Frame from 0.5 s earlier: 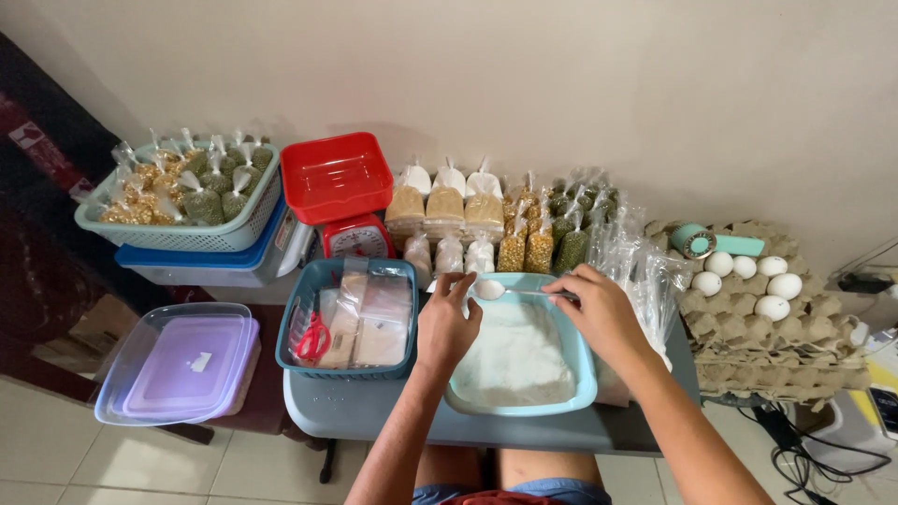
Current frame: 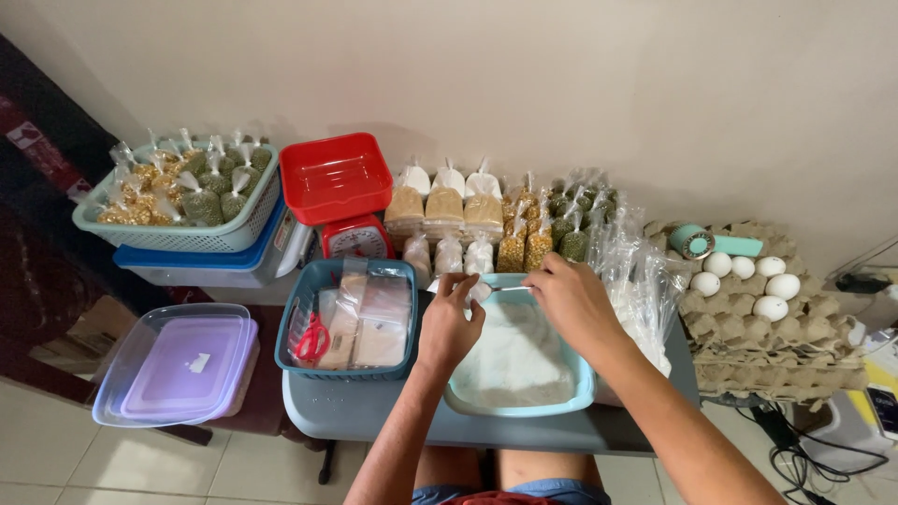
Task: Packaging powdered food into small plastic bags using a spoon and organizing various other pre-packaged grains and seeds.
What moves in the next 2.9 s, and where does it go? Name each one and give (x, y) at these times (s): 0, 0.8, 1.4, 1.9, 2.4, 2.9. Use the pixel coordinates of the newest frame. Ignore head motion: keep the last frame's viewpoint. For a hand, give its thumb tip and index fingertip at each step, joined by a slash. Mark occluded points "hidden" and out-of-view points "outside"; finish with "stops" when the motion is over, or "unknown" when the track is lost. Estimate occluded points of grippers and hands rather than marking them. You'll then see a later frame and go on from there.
metal spoon: (507, 289) (507, 268) (555, 338) (522, 321) (520, 318) (534, 311)
left hand: (472, 305)/(476, 280) (468, 292)/(467, 264) (453, 276)/(454, 254) (467, 292)/(471, 270) stops
right hand: (531, 291)/(532, 294) (531, 269)/(525, 275) (584, 345)/(577, 348) (534, 327)/(531, 326) (548, 330)/(545, 326) (569, 327)/(564, 320)

